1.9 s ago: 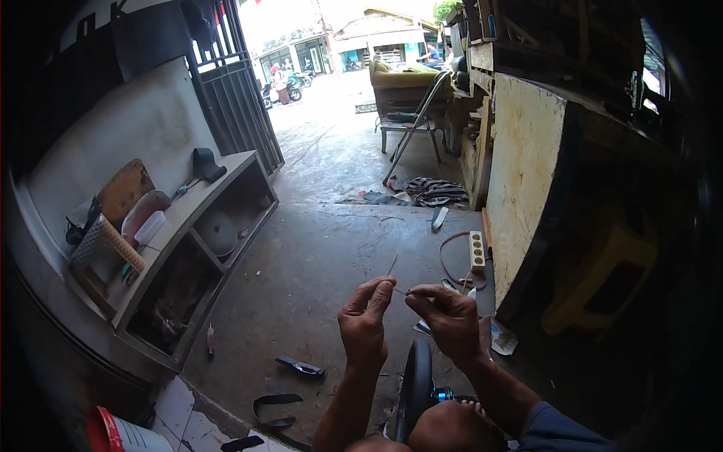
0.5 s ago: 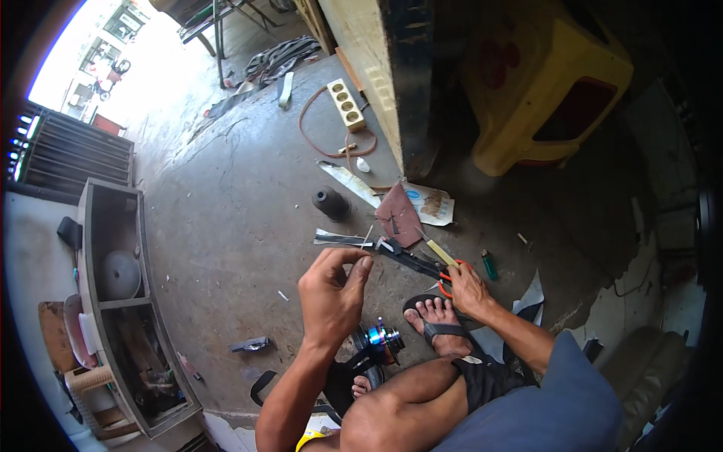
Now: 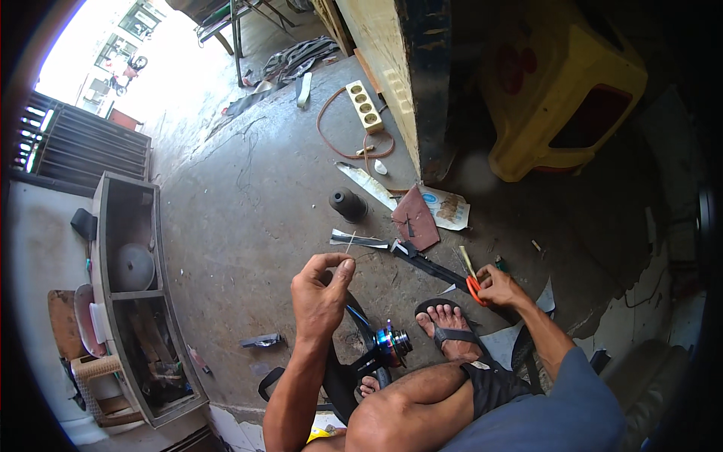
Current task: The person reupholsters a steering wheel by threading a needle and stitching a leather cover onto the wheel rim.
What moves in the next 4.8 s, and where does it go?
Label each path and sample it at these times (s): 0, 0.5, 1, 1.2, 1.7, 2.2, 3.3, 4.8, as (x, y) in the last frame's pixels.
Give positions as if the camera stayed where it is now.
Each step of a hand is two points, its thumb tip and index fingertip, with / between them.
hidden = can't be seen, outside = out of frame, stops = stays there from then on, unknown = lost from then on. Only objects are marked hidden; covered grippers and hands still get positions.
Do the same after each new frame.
orange-handled scissors: (473, 286) (459, 292) (381, 289) (386, 289) (455, 273) (462, 278) stops
green lighter: (500, 266) (500, 266) (500, 266) (500, 266) (500, 266) (501, 254) (363, 282) (430, 281)
sewing needle with black thread: (350, 243) (326, 251) (342, 245) (345, 244) (333, 250) (321, 255) (341, 262) (326, 264)
left hand: (349, 263)/(347, 263) (330, 266)/(330, 267) (342, 264)/(340, 263) (344, 263)/(343, 262) (330, 266)/(329, 268) (319, 272)/(319, 272) (341, 281)/(337, 279) (319, 272)/(324, 271)
right hand: (479, 295)/(479, 276) (444, 291)/(447, 271) (372, 304)/(367, 287) (375, 306)/(373, 284) (450, 276)/(460, 262) (486, 256)/(485, 254) (355, 282)/(376, 284) (341, 299)/(337, 266)

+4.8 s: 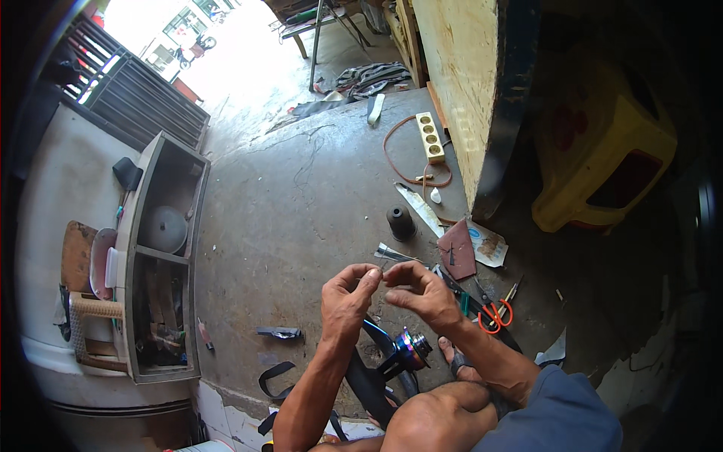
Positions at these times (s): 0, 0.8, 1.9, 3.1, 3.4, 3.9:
sewing needle with black thread: (383, 264) (345, 256) (358, 284) (369, 285) stops
left hand: (376, 270)/(378, 271) (351, 278)/(354, 274) (367, 297)/(357, 280) (373, 299)/(370, 278) stops
right hand: (388, 300)/(389, 270) (354, 291)/(364, 264) (366, 268)/(369, 263) (373, 275)/(372, 271) stops

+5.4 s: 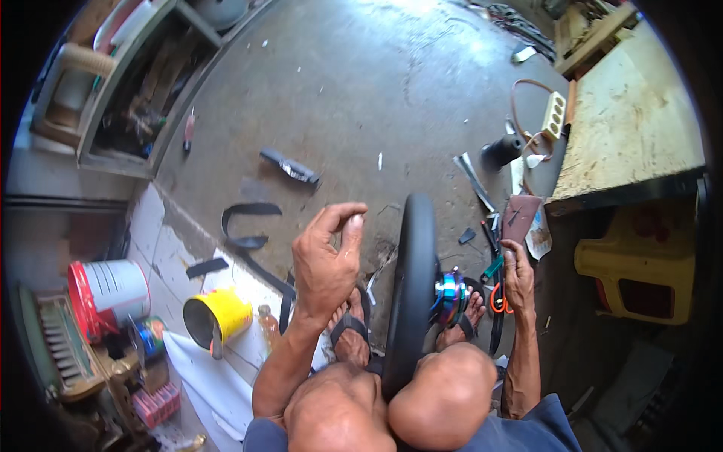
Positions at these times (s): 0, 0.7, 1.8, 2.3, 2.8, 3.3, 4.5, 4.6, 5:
black steering wheel: (420, 294) (448, 297) (450, 301) (445, 300) stops
sewing needle with black thread: hidden (416, 286) (413, 288) (411, 287) hidden hidden hidden hidden (396, 280)
left hand: (364, 222)/(368, 212) (396, 300)/(389, 297) (403, 302)/(392, 299) (402, 301)/(392, 300) (399, 296)/(392, 288) (394, 293)/(392, 290) (401, 282)/(400, 282) (396, 277)/(400, 277) (384, 279)/(387, 276)
right hand: (507, 252)/(503, 245) (428, 307)/(428, 295) (427, 305)/(422, 288) (427, 304)/(422, 287) (422, 298)/(422, 291) (417, 294)/(414, 293) (408, 286)/(404, 290) (405, 291)/(401, 296) (413, 316)/(407, 315)

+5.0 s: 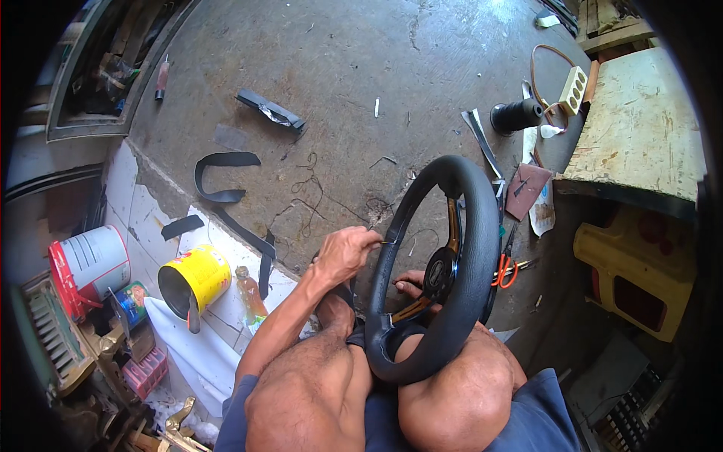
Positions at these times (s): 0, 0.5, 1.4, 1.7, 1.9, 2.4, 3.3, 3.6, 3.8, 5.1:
left hand: (374, 240)/(378, 237) (373, 245)/(385, 239) (377, 246)/(387, 238) (370, 245)/(382, 238) (370, 245)/(383, 238) (371, 244)/(379, 240) (368, 243)/(381, 238) (370, 245)/(382, 238) (380, 247)/(382, 244) (308, 241)/(317, 219)
right hand: (402, 282)/(396, 279) (404, 286)/(399, 283) (400, 288)/(399, 283) (393, 281)/(395, 276) (383, 279)/(393, 274) (386, 281)/(400, 274) (386, 281)/(401, 275) (385, 280)/(400, 275) (386, 280)/(400, 277) (457, 216)/(466, 199)

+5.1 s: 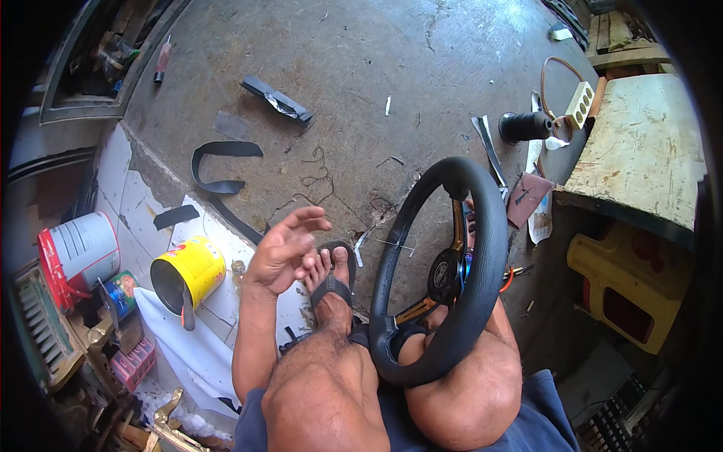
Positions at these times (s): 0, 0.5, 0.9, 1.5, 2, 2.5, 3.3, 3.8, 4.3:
left hand: (313, 239)/(322, 216) (271, 220)/(278, 201) (342, 224)/(350, 210) (339, 224)/(344, 216) (351, 220)/(354, 212) (363, 201)/(368, 196) (373, 204)/(373, 199) (500, 138)/(501, 130) (583, 208)/(578, 196)
right hand: (459, 220)/(470, 204) (422, 253)/(420, 247) (519, 245)/(519, 244) (500, 226)/(504, 217) (495, 212)/(501, 199) (514, 207)/(515, 201) (664, 283)/(664, 275) (601, 215)/(596, 206) (591, 213)/(579, 185)

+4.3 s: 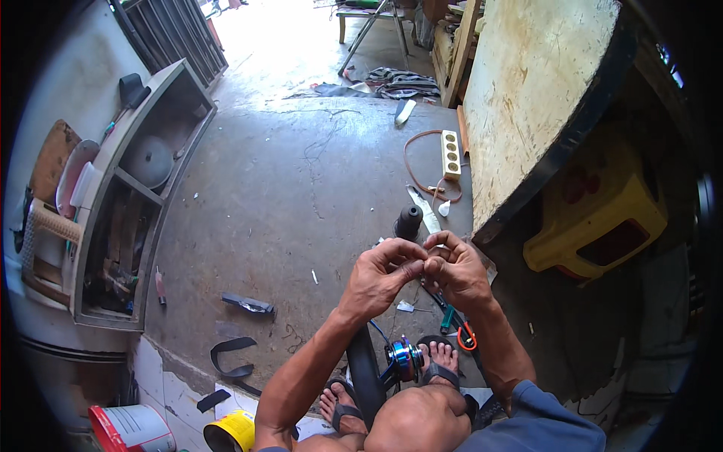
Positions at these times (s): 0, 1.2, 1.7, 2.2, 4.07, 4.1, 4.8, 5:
sewing needle: hidden (467, 239) (407, 249) (388, 235) (401, 239) (401, 239) (403, 239) hidden
left hand: (424, 262)/(426, 255) (394, 246)/(395, 247) (398, 249)/(404, 241) (388, 244)/(390, 240) (402, 246)/(401, 242) (403, 246)/(401, 242) (406, 247)/(405, 242) (407, 253)/(409, 249)
right hand: (433, 259)/(427, 245) (498, 259)/(488, 266) (489, 244)/(483, 223) (422, 253)/(419, 249) (410, 239)/(406, 239) (410, 239)/(406, 239) (412, 236)/(409, 236) (443, 217)/(437, 217)

